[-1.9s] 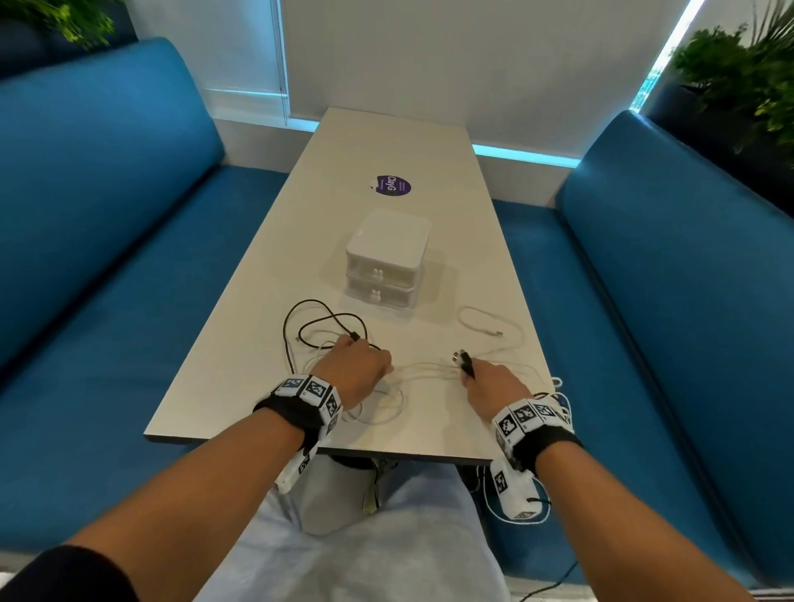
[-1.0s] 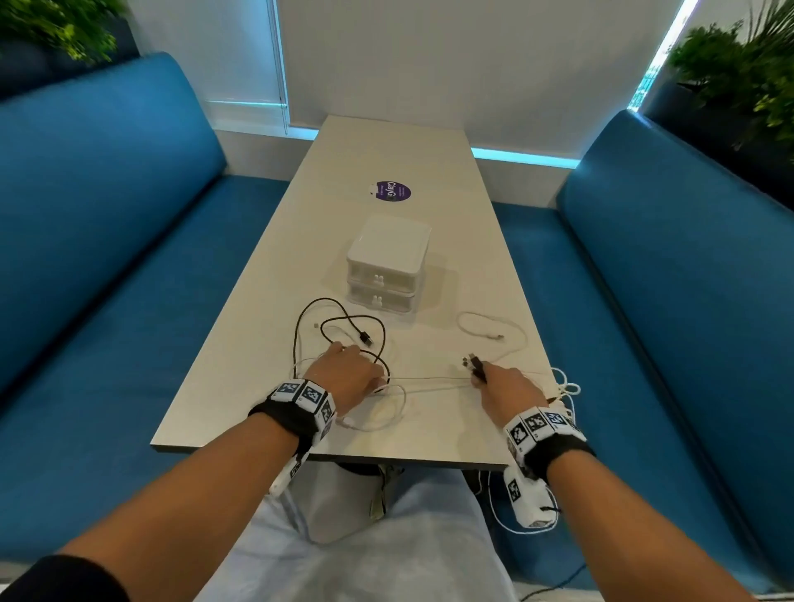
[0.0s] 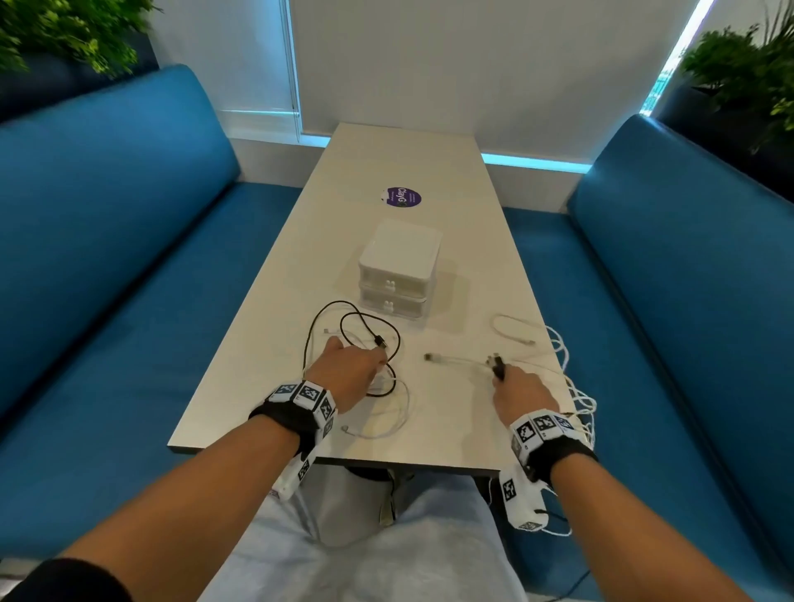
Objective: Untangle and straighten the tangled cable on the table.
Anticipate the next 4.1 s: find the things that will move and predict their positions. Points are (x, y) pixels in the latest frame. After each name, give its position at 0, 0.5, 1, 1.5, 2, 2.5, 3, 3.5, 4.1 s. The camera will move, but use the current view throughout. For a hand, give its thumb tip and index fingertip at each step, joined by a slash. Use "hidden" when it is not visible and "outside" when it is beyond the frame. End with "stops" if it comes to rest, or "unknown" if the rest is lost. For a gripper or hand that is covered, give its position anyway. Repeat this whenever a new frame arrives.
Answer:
bunch of white and black cables: (509, 370) (519, 382) (517, 392) (516, 386) (513, 391) (518, 381) (522, 396) (523, 386) (538, 387)
black USB cable: (345, 328) (345, 328) (345, 328) (345, 328) (345, 328) (345, 328) (345, 328) (345, 328) (302, 353)
white USB cable: (378, 413) (376, 412) (348, 372) (376, 367) (346, 384) (400, 397) (359, 386) (392, 388) (422, 403)
left hand: (364, 365)/(378, 364) (399, 374)/(406, 364) (408, 406)/(410, 412) (395, 376)/(388, 389) (417, 400)/(407, 409) (372, 393)/(381, 398) (397, 406)/(401, 402) (412, 388)/(405, 393) (377, 388)/(389, 392)
right hand: (499, 376)/(501, 384) (477, 382)/(481, 392) (456, 389)/(456, 404) (456, 370)/(445, 385) (434, 365)/(424, 381) (458, 356)/(454, 380) (422, 390)/(430, 408) (443, 376)/(449, 389) (480, 387)/(488, 392)

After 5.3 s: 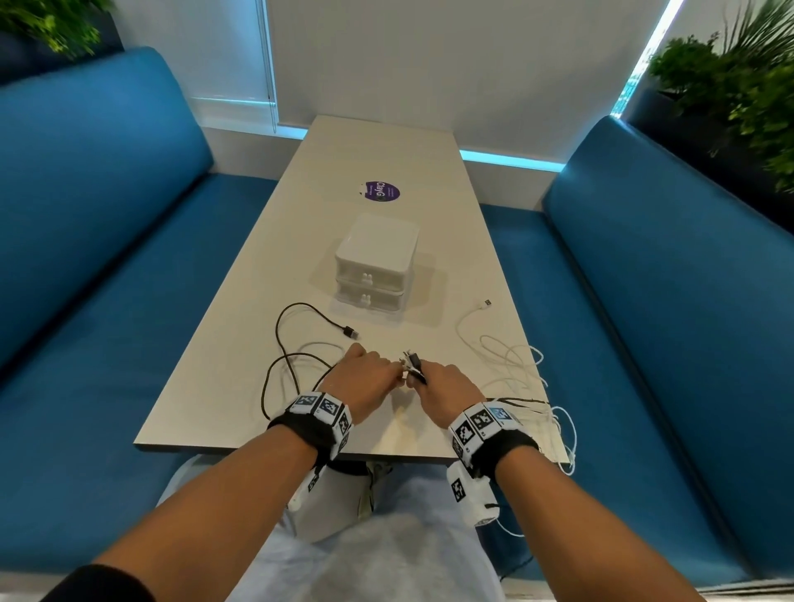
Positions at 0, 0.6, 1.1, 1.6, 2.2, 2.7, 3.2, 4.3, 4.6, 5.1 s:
bunch of white and black cables: (502, 385) (520, 374) (523, 377) (527, 379) (510, 387) (522, 378) (497, 384) (511, 380) stops
black USB cable: (292, 350) (304, 328) (305, 322) (294, 338) stops
white USB cable: (397, 375) (415, 376) (405, 370) (420, 365) (396, 354) (396, 362) (387, 352) (409, 381) (416, 375) (409, 380)
left hand: (388, 374)/(393, 377) (381, 369)/(369, 369) (355, 375)/(347, 369) (418, 388)/(402, 379) (391, 380)/(402, 371) (379, 371)/(370, 384) (393, 362)/(392, 378) (388, 378)/(378, 379) stops
right hand: (412, 375)/(418, 380) (463, 376)/(467, 382) (472, 376)/(471, 379) (464, 377)/(461, 371) (422, 379)/(421, 381) (456, 360)/(458, 365) (413, 369)/(410, 380) (436, 378)/(438, 379) (446, 369)/(450, 371) (439, 380)/(438, 380)

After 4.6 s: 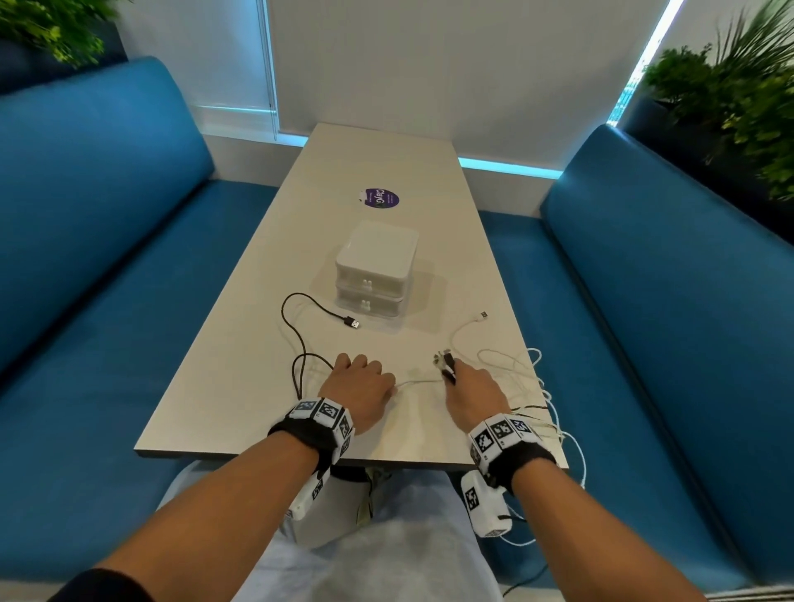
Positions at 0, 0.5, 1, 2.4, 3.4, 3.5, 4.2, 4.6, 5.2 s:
bunch of white and black cables: (515, 382) (512, 385) (511, 384) (503, 387) (528, 383) (546, 382) (515, 397) stops
black USB cable: (303, 345) (303, 345) (303, 345) (303, 345) (303, 345) (303, 345) (311, 381) (313, 381) (293, 363)
white USB cable: (416, 381) (408, 386) (410, 381) (445, 358) (485, 357) (522, 354) hidden hidden hidden
left hand: (389, 384)/(382, 386) (384, 385)/(377, 384) (378, 378)/(371, 384) (400, 380)/(398, 393) (390, 369)/(389, 362) (387, 368)/(385, 353) (314, 346)/(321, 344) (341, 358)/(333, 365) (347, 418)/(349, 417)
right hand: (446, 374)/(449, 377) (438, 386)/(437, 386) (438, 373)/(441, 372) (417, 376)/(414, 372) (471, 385)/(472, 386) (496, 376)/(498, 374) (422, 385)/(421, 401) (410, 380)/(400, 396) (400, 392)/(397, 406)

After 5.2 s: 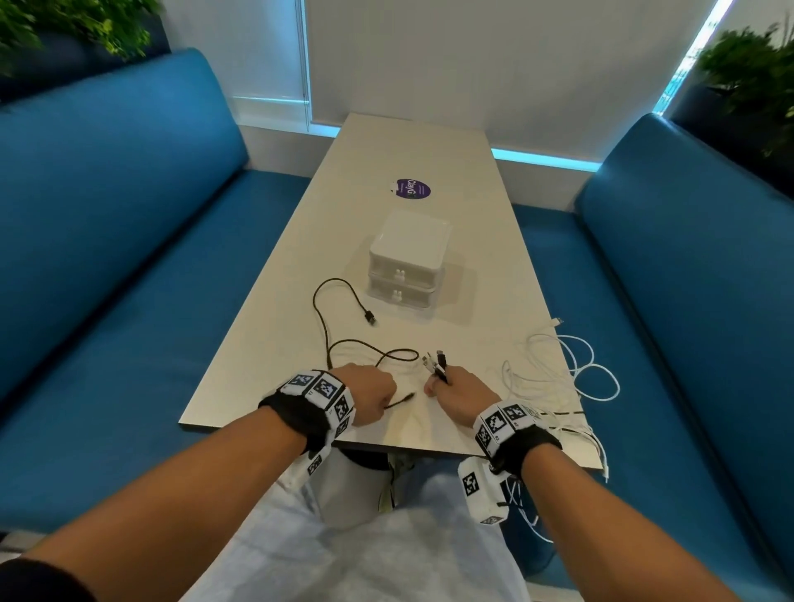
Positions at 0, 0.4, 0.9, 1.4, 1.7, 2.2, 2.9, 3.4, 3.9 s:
bunch of white and black cables: (543, 395) (553, 392) (565, 400) (549, 392) (562, 393) (547, 389) (549, 387) (559, 391) (557, 401)
black USB cable: (341, 344) (347, 344) (367, 346) (364, 356) (365, 378) (379, 396) (328, 358) (343, 359) (356, 365)
left hand: (378, 405)/(380, 405) (399, 377)/(398, 387) (424, 387)/(408, 399) (435, 401)/(417, 407) (398, 368)/(380, 376) (419, 375)/(407, 376) (426, 368)/(426, 375) (404, 371)/(397, 383) (422, 387)/(417, 398)
right hand: (430, 382)/(427, 396) (448, 352)/(438, 371) (470, 368)/(464, 384) (431, 359)/(430, 379) (467, 368)/(466, 382) (432, 378)/(435, 386) (436, 372)/(435, 376) (466, 362)/(470, 362) (438, 389)/(443, 393)

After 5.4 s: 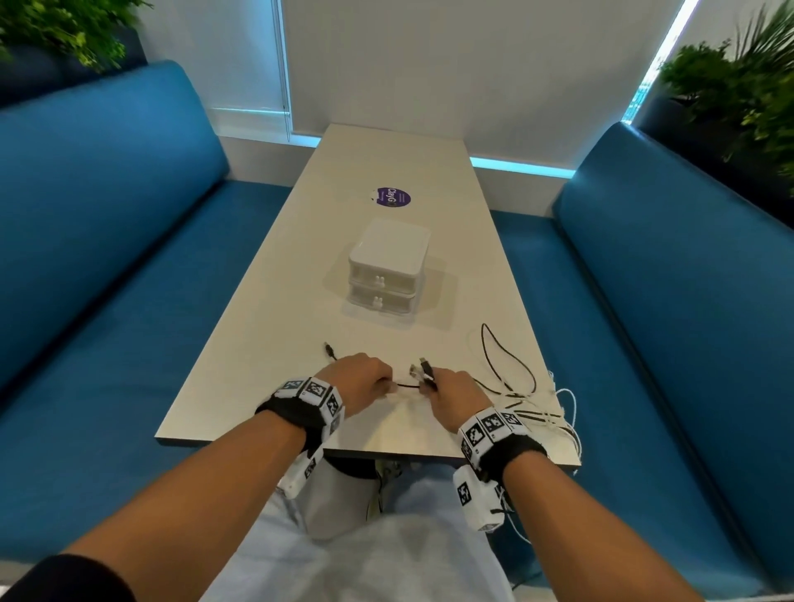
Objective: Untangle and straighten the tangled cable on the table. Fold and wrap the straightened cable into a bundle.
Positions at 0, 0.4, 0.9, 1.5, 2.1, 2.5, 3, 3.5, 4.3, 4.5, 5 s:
bunch of white and black cables: (527, 407) (527, 402) (518, 402) (519, 400) (517, 403) (507, 405) (495, 401) (490, 399) (432, 389) (400, 365) (390, 361)
black USB cable: (459, 372) (483, 368) (493, 356) (506, 353) (507, 354) (507, 356) (503, 355) (496, 354) (493, 357) (488, 355) (429, 342)
left hand: (392, 382)/(377, 394) (381, 375)/(370, 390) (397, 377)/(396, 388) (426, 352)/(420, 353) (423, 349)/(411, 367) (411, 347)/(395, 370) (385, 345)/(377, 367) (375, 335)/(359, 355) (391, 342)/(388, 371) (382, 314)/(393, 339) (328, 275)/(333, 287)
right hand: (427, 383)/(431, 385) (429, 369)/(430, 368) (414, 378)/(414, 381) (416, 373)/(411, 378) (386, 403)/(386, 387) (384, 401)/(386, 383) (396, 386)/(406, 391) (399, 381)/(413, 385) (389, 384)/(399, 378) (388, 374)/(385, 338) (457, 395)/(450, 385)

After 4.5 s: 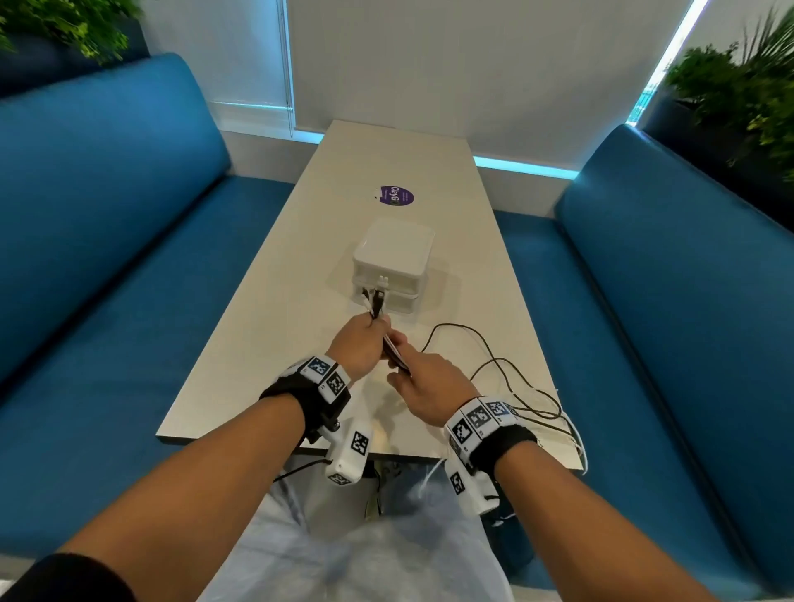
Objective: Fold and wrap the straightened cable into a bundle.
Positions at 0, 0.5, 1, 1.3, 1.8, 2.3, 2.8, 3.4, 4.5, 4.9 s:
bunch of white and black cables: (403, 366) (393, 362) (394, 370) (390, 385) (406, 388) (416, 372) (420, 383) (425, 375) (399, 368) (387, 369)
black USB cable: (493, 357) (433, 344) (463, 366) (443, 367) (443, 363) (456, 357) (452, 368) (454, 366) (437, 353) (433, 355)
left hand: (386, 315)/(396, 340) (332, 274)/(337, 287) (284, 296)/(276, 310) (294, 322)/(285, 330) (318, 373)/(294, 370) (316, 364)/(293, 357) (332, 391)/(293, 380) (307, 361)/(292, 356) stops
right hand: (392, 375)/(388, 338) (459, 397)/(453, 387) (510, 388)/(517, 375) (483, 403)/(479, 358) (496, 391)/(512, 390) (555, 387)/(533, 377) (537, 387)/(543, 389) (533, 404)/(564, 387) (493, 377)/(477, 380) (459, 400)/(440, 391)

